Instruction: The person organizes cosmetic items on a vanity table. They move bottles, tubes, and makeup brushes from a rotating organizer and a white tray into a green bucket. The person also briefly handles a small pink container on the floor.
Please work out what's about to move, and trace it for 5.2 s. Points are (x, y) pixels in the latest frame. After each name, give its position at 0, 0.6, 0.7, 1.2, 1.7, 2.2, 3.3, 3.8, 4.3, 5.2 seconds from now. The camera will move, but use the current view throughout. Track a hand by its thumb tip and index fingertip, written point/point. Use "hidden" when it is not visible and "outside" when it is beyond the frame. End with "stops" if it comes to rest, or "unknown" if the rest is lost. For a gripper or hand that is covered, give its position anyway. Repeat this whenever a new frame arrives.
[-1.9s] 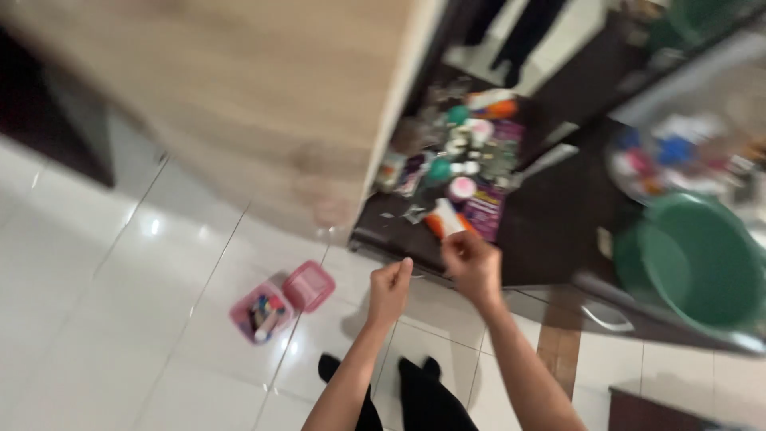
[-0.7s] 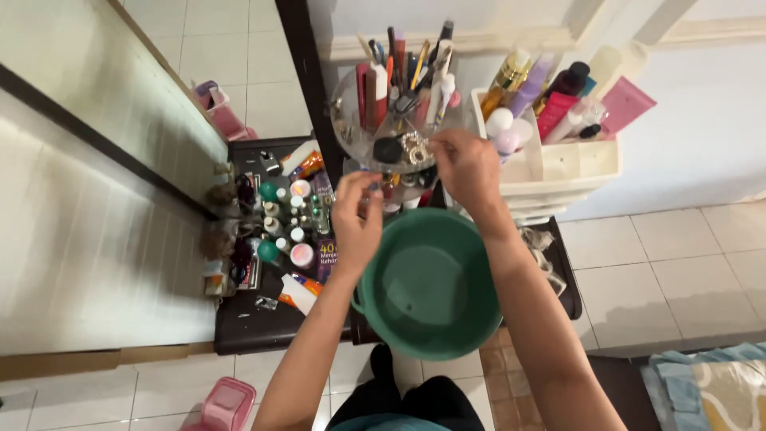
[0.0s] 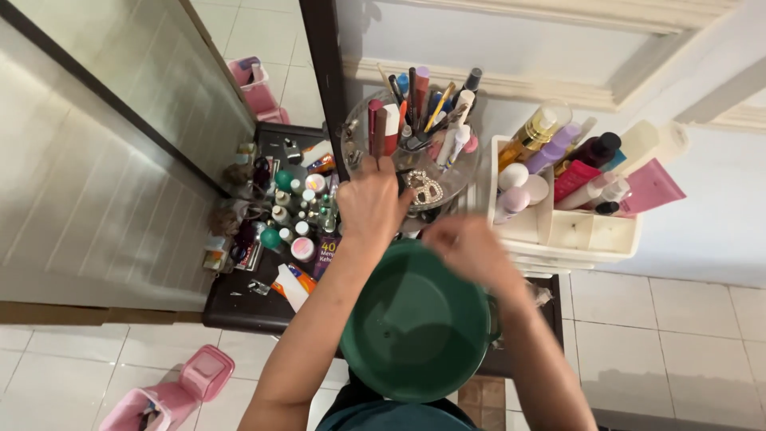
crumpled white tissue: hidden hidden hidden hidden hidden (482, 287) (556, 227) (550, 220) (535, 226) (614, 220)
small round black item: (401, 182) (391, 262) (397, 294) (399, 311) hidden hidden (388, 313) stops
left hand: (413, 192)/(383, 171) (405, 270)/(388, 248) (403, 305)/(391, 288) (394, 327)/(391, 303) (464, 260)/(455, 245) (462, 252)/(452, 251) (527, 254)/(534, 240) (513, 249)/(524, 241) (510, 249)/(521, 242) (507, 254)/(519, 245)
right hand: (431, 242)/(428, 236) (427, 251)/(427, 249) (433, 214)/(432, 211) (423, 183)/(409, 172) (597, 278)/(607, 270) (507, 311)/(506, 300) (575, 238)/(571, 232) (546, 238)/(563, 224) (547, 239)/(558, 232) (601, 233)/(604, 230)

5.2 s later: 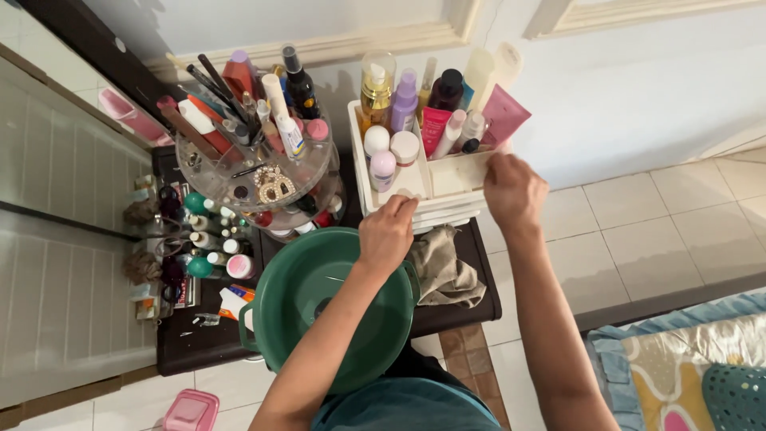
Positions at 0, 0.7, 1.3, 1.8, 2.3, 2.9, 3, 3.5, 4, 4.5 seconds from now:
white drawer organizer tray: (429, 168) (429, 168) (437, 160) (430, 142) (426, 131) (428, 140) stops
black spray bottle: (299, 86) (299, 86) (299, 86) (299, 86) (299, 86) (299, 86) (306, 94) (408, 66) (404, 90) (400, 98)
crumpled white tissue: (503, 148) (492, 194) (487, 209) (473, 194) (471, 184) hidden hidden hidden hidden hidden
round white cream jar: (405, 147) (405, 147) (405, 147) (405, 147) (405, 147) hidden hidden hidden (407, 126) (403, 131)
left hand: (409, 214)/(416, 203) (408, 215)/(413, 205) (378, 220)/(366, 217) (371, 199)/(364, 198) (369, 188)/(363, 186) (378, 201)/(370, 193) (377, 202)/(369, 194) (420, 143)/(410, 118) (418, 149)/(407, 124) (419, 164)/(411, 144)
right hand: (492, 165)/(494, 161) (498, 210)/(492, 209) (480, 208)/(502, 189) (464, 196)/(473, 178) (463, 185)/(474, 168) (296, 74)/(290, 32) (303, 76)/(300, 54) (416, 41)/(433, 29) (403, 64)/(416, 48) (409, 87)/(426, 77)

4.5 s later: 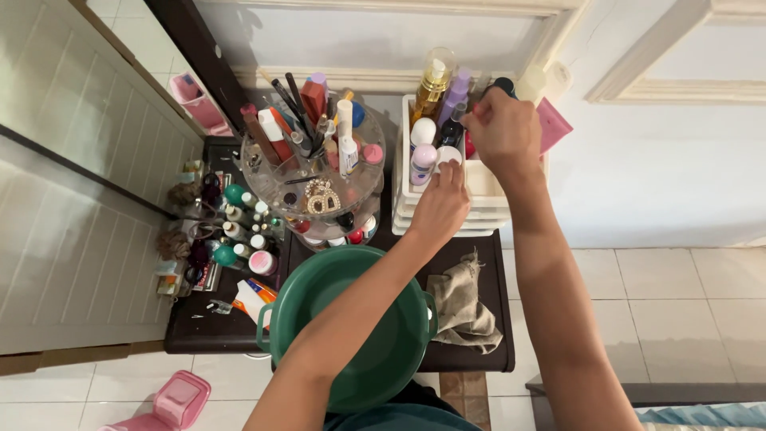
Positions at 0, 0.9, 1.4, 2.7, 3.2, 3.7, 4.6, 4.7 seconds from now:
green plastic bucket: (349, 328) (344, 326) (329, 330) (423, 324) stops
clear rotating organizer: (314, 172) (314, 172) (314, 172) (314, 172) (314, 172) (312, 181) (321, 200) (318, 203)
black spray bottle: (452, 128) (433, 149) stops
beige cloth: (463, 306) (463, 306) (453, 294) (307, 308) (317, 304) (293, 327) stops
crumpled white tissue: hidden hidden hidden (321, 316) (314, 329) (270, 369) stops
round white cream jar: (448, 159) (431, 182) stops
left hand: (457, 193)/(452, 173) (295, 265)/(285, 258) (279, 290)/(278, 274) (294, 287)/(299, 274) (285, 277)/(289, 273) (292, 229)/(289, 222) (321, 263)/(315, 262) (318, 266)/(311, 265)
right hand: (463, 119)/(482, 112) (388, 277)/(392, 258) (437, 309)/(450, 271) (333, 318)/(336, 290) (331, 318)/(327, 309) (325, 247)/(326, 236) (354, 255)/(352, 246) (344, 259)/(345, 246)

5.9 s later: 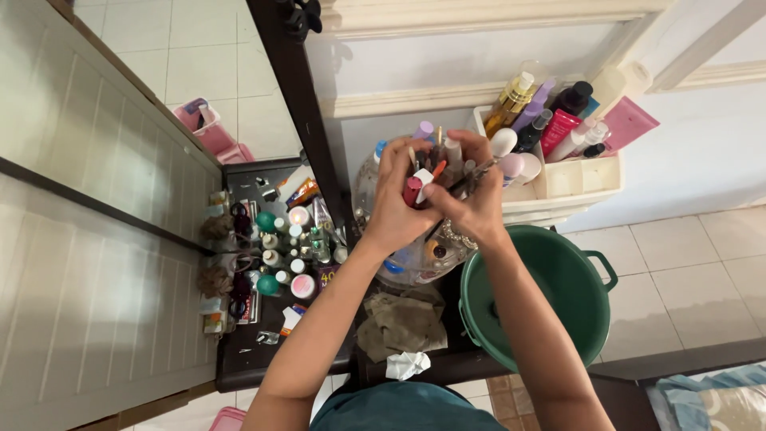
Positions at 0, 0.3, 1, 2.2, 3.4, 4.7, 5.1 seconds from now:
bunch of makeup pencils and lip glosses: (436, 174) (434, 182) (459, 173) (538, 300) (526, 293) stops
reddish-brown cosmetic box: (435, 115) (435, 115) (435, 115) (435, 115) (431, 137) (525, 304) (525, 304)
lilac-capped lip gloss: (425, 129) (425, 129) (425, 129) (425, 129) (448, 134) hidden (523, 284)
pink contact lens case: (488, 169) (488, 169) (488, 169) (488, 169) (488, 169) (488, 169) (462, 181)
left hand: (443, 201)/(424, 141) (441, 202)/(430, 150) (458, 206)/(455, 129) (537, 291)/(526, 246) (444, 134)/(437, 105) (538, 276)/(528, 272) (448, 159)/(446, 140)
right hand: (425, 188)/(452, 133) (433, 172)/(439, 143) (457, 150)/(466, 130) (571, 228)/(558, 226) (457, 145)/(462, 134) (513, 195)/(512, 182) (469, 186)/(456, 175)

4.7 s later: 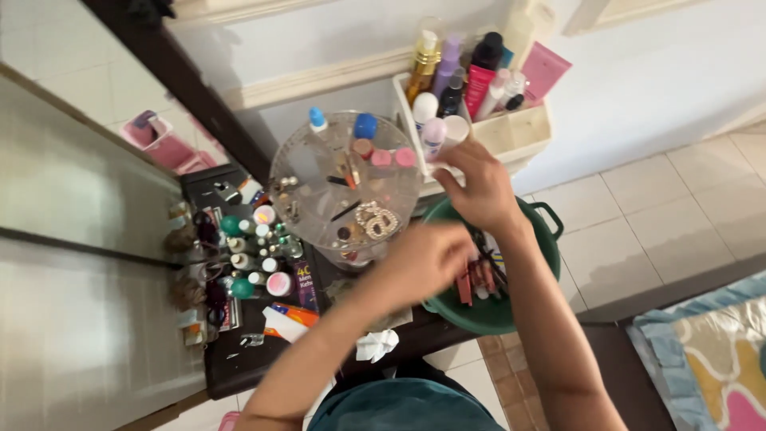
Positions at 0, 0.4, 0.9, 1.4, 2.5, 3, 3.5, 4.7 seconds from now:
small container with round blue lid: (365, 126) (373, 129) (383, 134) (385, 134) (453, 215) (441, 286) stops
pink contact lens case: (393, 157) (386, 165) (390, 169) (397, 174) hidden (434, 263) stops
white dropper bottle with blue cap: (318, 122) (318, 122) (318, 122) (318, 122) (318, 122) (318, 122) (354, 115) (452, 183)
left hand: (471, 254)/(463, 250) (375, 144)/(369, 125) (385, 148)/(378, 131) (387, 144)/(379, 134) (452, 230)/(460, 184) (380, 164)/(379, 165) (385, 159)/(388, 149) (276, 156)/(276, 148)
right hand: (439, 173)/(436, 160) (401, 169)/(387, 160) (400, 173)/(397, 163) (395, 183)/(396, 157) (467, 202)/(450, 183) (444, 289)/(447, 266) (473, 260)/(474, 249) (469, 181)/(457, 167)

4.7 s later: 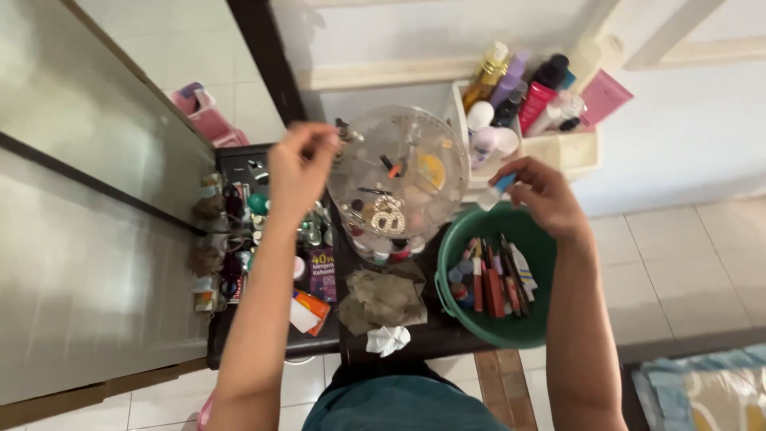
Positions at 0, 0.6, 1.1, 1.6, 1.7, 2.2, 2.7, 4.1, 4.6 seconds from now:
white dropper bottle with blue cap: (498, 189) (481, 225) (464, 241) (458, 246) stops
small orange and black makeup stick: (390, 166) (390, 166) (390, 166) (390, 166) (390, 166) (390, 166) (390, 166) (392, 156) (480, 229)
left hand: (334, 138)/(335, 130) (329, 133)/(330, 112) (344, 123)/(339, 103) (330, 164)/(323, 142) (324, 165)/(317, 145) (346, 172)/(344, 152) (339, 169)/(338, 156) (368, 171)/(373, 168) (381, 153)/(381, 156)
right hand: (512, 191)/(502, 176) (486, 216)/(493, 219) (464, 229)/(477, 226) (453, 146)/(459, 148) (450, 147)/(456, 146) (457, 140)/(462, 141) (488, 260)/(493, 258) (406, 144)/(410, 145) (480, 235)/(484, 239)

